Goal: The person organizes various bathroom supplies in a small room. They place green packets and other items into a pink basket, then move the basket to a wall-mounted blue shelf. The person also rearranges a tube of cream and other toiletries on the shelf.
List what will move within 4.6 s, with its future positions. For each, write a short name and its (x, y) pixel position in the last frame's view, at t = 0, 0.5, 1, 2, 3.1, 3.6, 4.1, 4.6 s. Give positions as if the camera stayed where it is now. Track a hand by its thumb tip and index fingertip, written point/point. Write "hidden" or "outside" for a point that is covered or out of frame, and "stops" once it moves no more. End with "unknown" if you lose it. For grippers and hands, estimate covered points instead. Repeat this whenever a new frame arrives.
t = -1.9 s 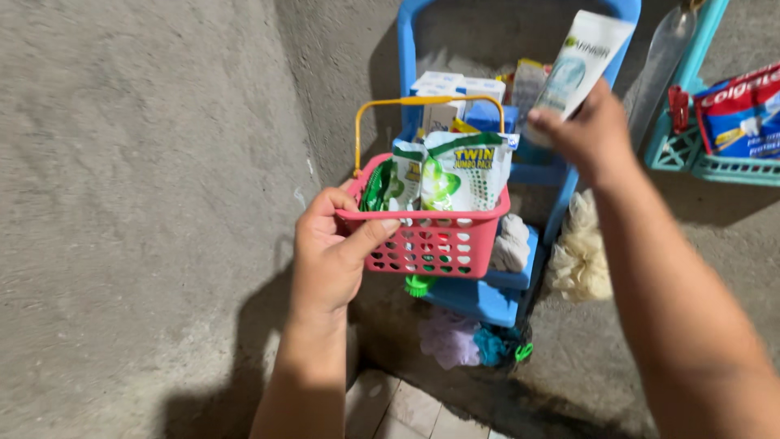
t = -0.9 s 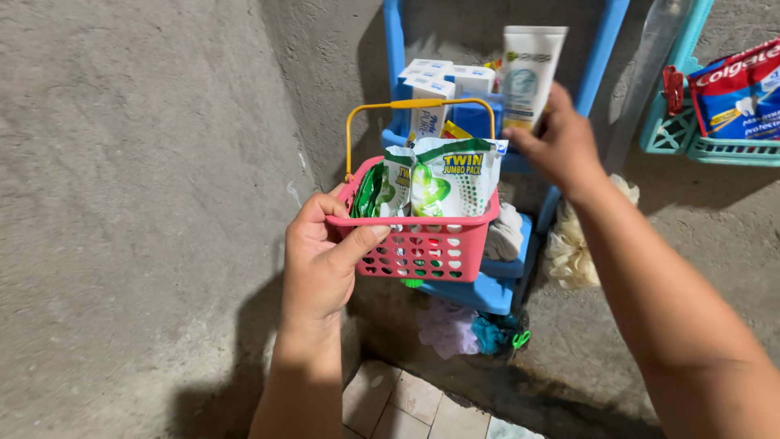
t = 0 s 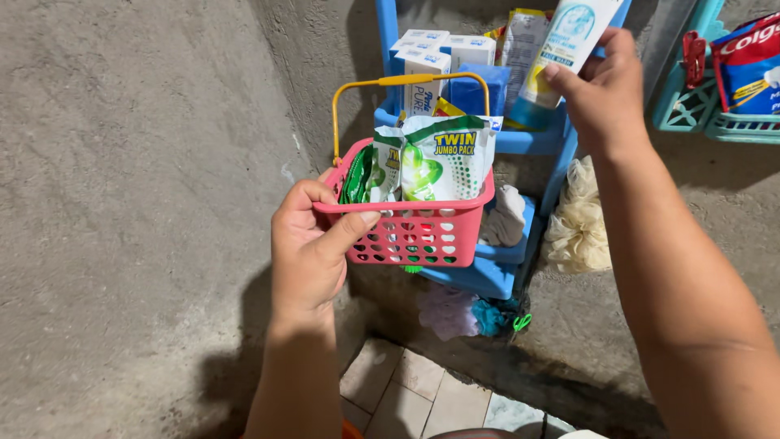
pink basket with yellow handle: (408, 224) (417, 215) (411, 174) outside outside outside outside outside
white Garnier face wash tube: (565, 43) (536, 51) (583, 46) stops
left hand: (371, 215)/(340, 212) (376, 203)/(346, 199) (357, 158)/(320, 149) outside outside outside outside outside
right hand: (546, 70)/(573, 36) (515, 110)/(555, 46) (575, 50)/outside outside outside outside outside outside

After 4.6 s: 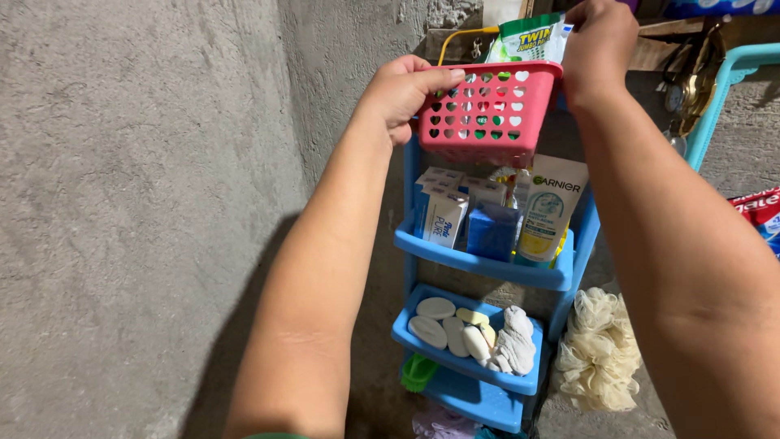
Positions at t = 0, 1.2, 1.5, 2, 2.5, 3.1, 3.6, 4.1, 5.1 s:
pink basket with yellow handle: (485, 110) (488, 129) (492, 133) (493, 132) (487, 129) (490, 128) (487, 143) (479, 123) (491, 117)
left hand: (457, 73)/(438, 75) (464, 98)/(448, 97) (468, 98)/(452, 95) (462, 97)/(450, 89) (454, 95)/(446, 88) (459, 96)/(451, 87) (453, 103)/(422, 75) (472, 192)/(442, 135) (499, 169)/(466, 112)
right hand: (582, 31)/(573, 15) (550, 51)/(549, 39) (560, 52)/(562, 38) (548, 59)/(560, 44) (566, 55)/(555, 40) (564, 50)/(558, 40) (564, 71)/(553, 55) (565, 57)/(560, 54) (596, 15)/(602, 10)

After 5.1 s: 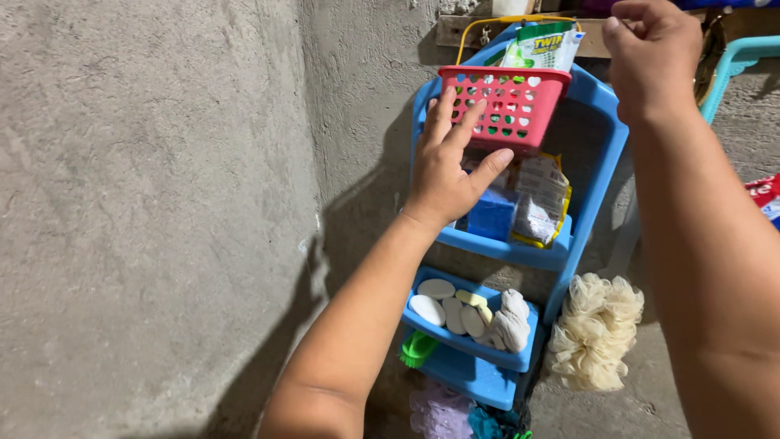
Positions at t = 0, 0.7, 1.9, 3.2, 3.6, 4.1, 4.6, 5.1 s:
white Garnier face wash tube: (551, 208) (551, 208) (551, 208) outside outside outside outside outside
left hand: (507, 156)/(479, 102) (463, 294)/(428, 257) outside outside outside outside outside outside
right hand: (607, 18)/(613, 14) (563, 207)/(568, 190) outside outside outside outside outside outside

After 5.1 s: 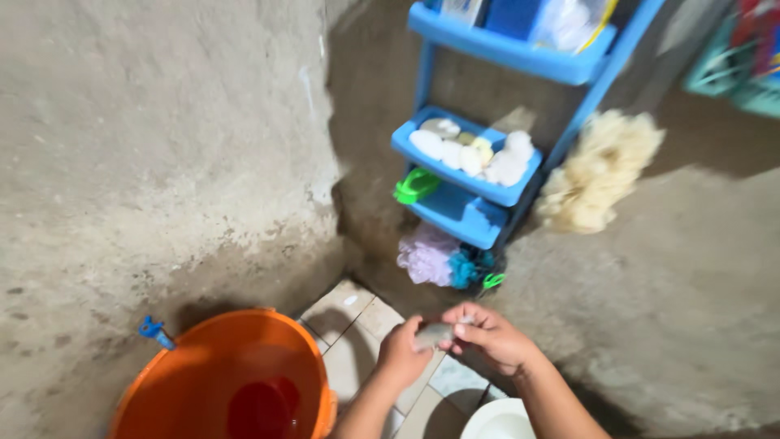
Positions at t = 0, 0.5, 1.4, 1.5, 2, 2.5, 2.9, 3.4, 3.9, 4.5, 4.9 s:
white Garnier face wash tube: (439, 333) (518, 273) (526, 216) (539, 205) (643, 35) outside outside hidden hidden outside outside
left hand: (430, 348)/(422, 316) (482, 284)/(485, 278) (504, 214)/(514, 233) (495, 205)/(512, 222) (584, 161)/(582, 129) outside outside/(588, 23) outside outside outside outside
right hand: (457, 331)/(448, 322) (519, 261)/(516, 251) (497, 246)/(526, 186) (501, 228)/(538, 180) (561, 134)/(602, 76) (681, 2)/outside outside unknown

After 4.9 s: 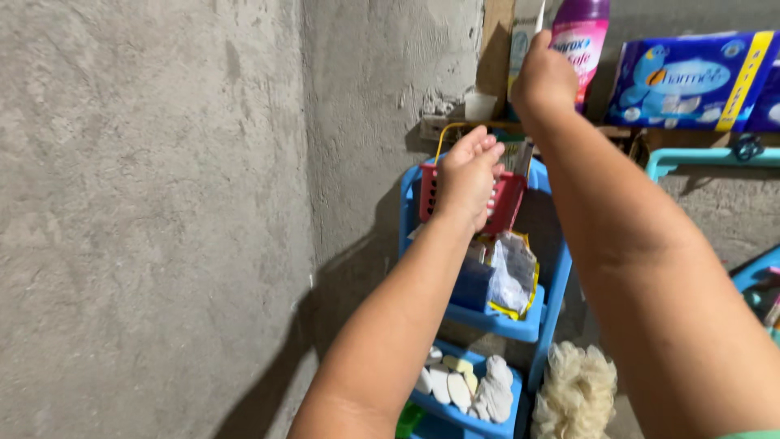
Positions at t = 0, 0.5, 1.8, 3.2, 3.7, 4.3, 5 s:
white Garnier face wash tube: (525, 51) (533, 31) (517, 59) (550, 53) stops
left hand: (499, 148)/(486, 127) (499, 142)/(489, 122) (494, 137)/(487, 112) (462, 190)/(455, 157) (460, 268)/(452, 239) (462, 349)/(454, 313) outside
right hand: (530, 76)/(544, 49) (525, 55)/(530, 42) (521, 76)/(528, 78) (590, 122)/(594, 109) (577, 172)/(580, 155) (512, 347)/(514, 334) outside

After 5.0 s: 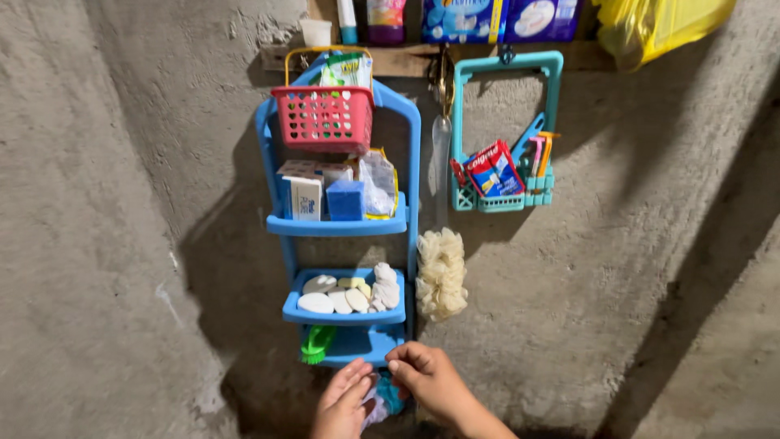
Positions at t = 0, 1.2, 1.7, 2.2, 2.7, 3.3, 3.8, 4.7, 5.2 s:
left hand: (363, 382)/(361, 362) outside/(438, 420) (490, 438)/(477, 396) outside unknown
right hand: (392, 365)/(389, 366) outside/(511, 416) outside/(606, 414) outside unknown

